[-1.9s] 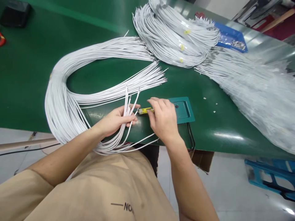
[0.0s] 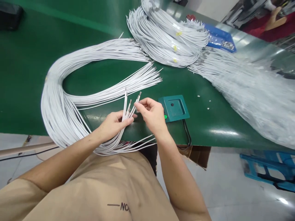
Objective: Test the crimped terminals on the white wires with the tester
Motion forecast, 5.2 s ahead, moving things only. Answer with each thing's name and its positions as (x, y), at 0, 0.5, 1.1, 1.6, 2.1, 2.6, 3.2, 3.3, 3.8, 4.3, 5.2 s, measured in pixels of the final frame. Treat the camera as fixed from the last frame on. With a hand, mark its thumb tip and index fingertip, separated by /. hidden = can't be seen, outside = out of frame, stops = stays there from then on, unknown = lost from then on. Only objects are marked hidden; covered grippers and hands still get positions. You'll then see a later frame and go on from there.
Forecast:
left hand: (133, 117)/(135, 116) (135, 117)/(128, 113) (135, 113)/(127, 111) (133, 114)/(125, 112) (133, 114)/(126, 113) (133, 115)/(124, 113) (133, 115)/(136, 108) (133, 114)/(135, 106) (137, 113)/(135, 107) (139, 115)/(136, 108) (132, 116)/(134, 115)
right hand: (136, 102)/(139, 106) (131, 105)/(134, 108) (135, 107)/(133, 108) (133, 107)/(133, 108) (135, 108)/(135, 113) (137, 104)/(132, 108) (138, 113)/(136, 115) (143, 111)/(141, 108) (151, 109)/(147, 111) (149, 107)/(146, 104) (164, 123)/(160, 110)

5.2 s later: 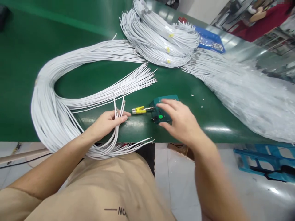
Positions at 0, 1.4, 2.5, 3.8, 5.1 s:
bunch of white wires with crimped terminals: (117, 128) (108, 124) (106, 125) (114, 125) (106, 126)
yellow alligator test clip: (139, 110) hidden hidden (128, 104) (124, 103)
left hand: (128, 117)/(130, 116) (119, 111)/(111, 111) (115, 112)/(117, 100) (125, 110)/(124, 102) (111, 105)/(118, 105)
right hand: (159, 123)/(155, 110) (118, 102)/(117, 103) (117, 104)/(115, 107) (137, 104)/(135, 104) (115, 124)/(116, 134)

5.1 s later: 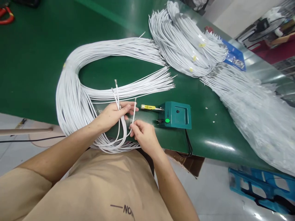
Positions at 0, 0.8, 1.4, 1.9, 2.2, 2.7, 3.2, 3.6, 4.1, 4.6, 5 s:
left hand: (134, 106)/(137, 105) (139, 115)/(138, 105) (139, 117)/(140, 102) (140, 114)/(143, 107) (144, 111)/(143, 103) (142, 110)/(141, 102) (141, 110)/(140, 102) (139, 111)/(138, 108) (138, 117)/(138, 109) (139, 119)/(138, 107) (139, 119)/(138, 105)
right hand: (131, 124)/(131, 134) (141, 109)/(139, 114) (143, 107)/(138, 111) (143, 111)/(139, 114) (153, 106)/(151, 103) (156, 107)/(153, 109) (144, 115)/(141, 114) (127, 131)/(129, 133) (134, 123)/(133, 128) (141, 112)/(138, 114) (144, 107)/(139, 111)

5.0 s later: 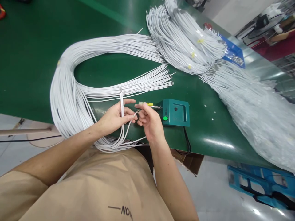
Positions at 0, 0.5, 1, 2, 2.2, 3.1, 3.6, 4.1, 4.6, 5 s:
bunch of white wires with crimped terminals: (123, 126) (123, 127) (125, 126) (127, 123) (127, 123) (122, 125) (122, 126) stops
left hand: (136, 117)/(135, 102) (136, 117)/(140, 105) (138, 115)/(142, 106) (140, 109)/(139, 101) (141, 109)/(139, 101) (133, 112)/(135, 105) (136, 115)/(135, 102) (135, 115)/(136, 101) (135, 114)/(138, 101) (137, 113)/(140, 106)
right hand: (141, 104)/(136, 108) (140, 110)/(136, 110) (142, 111)/(137, 114) (152, 106)/(148, 104) (150, 105)/(148, 96) (125, 122)/(126, 127) (134, 110)/(134, 111) (139, 107)/(136, 108) (140, 108)/(137, 110) (141, 110)/(137, 113)

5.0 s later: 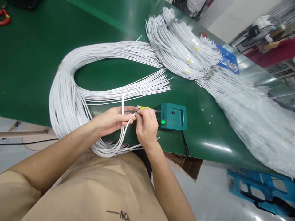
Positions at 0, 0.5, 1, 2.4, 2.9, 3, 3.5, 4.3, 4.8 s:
left hand: (135, 116)/(138, 110) (140, 110)/(139, 104) (137, 111)/(138, 104) (135, 121)/(133, 110) (136, 119)/(134, 110) (135, 119)/(134, 109) (135, 120)/(137, 106) (134, 119)/(140, 112) (135, 119)/(140, 111)
right hand: (139, 114)/(135, 117) (151, 110)/(149, 111) (153, 109)/(149, 109) (135, 116)/(135, 116) (138, 114)/(135, 114) (139, 113)/(135, 113) (140, 110)/(135, 113) (140, 115)/(139, 114) (140, 115)/(137, 119)

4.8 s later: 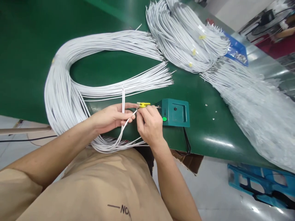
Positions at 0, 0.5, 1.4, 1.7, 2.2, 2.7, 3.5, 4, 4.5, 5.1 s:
left hand: (135, 116)/(140, 107) (138, 109)/(138, 99) (134, 110)/(134, 102) (132, 108)/(134, 109) (131, 106)/(135, 102) (137, 116)/(131, 105) (136, 116)/(130, 108) (136, 115)/(141, 105) (135, 112)/(138, 105) (137, 109)/(137, 101)
right hand: (140, 112)/(137, 116) (151, 107)/(149, 108) (124, 126)/(123, 126) (123, 129)/(125, 131) (126, 123)/(125, 127) (134, 106)/(136, 108) (140, 103)/(136, 110) (139, 109)/(137, 111) (140, 109)/(137, 109) (152, 106)/(149, 108)

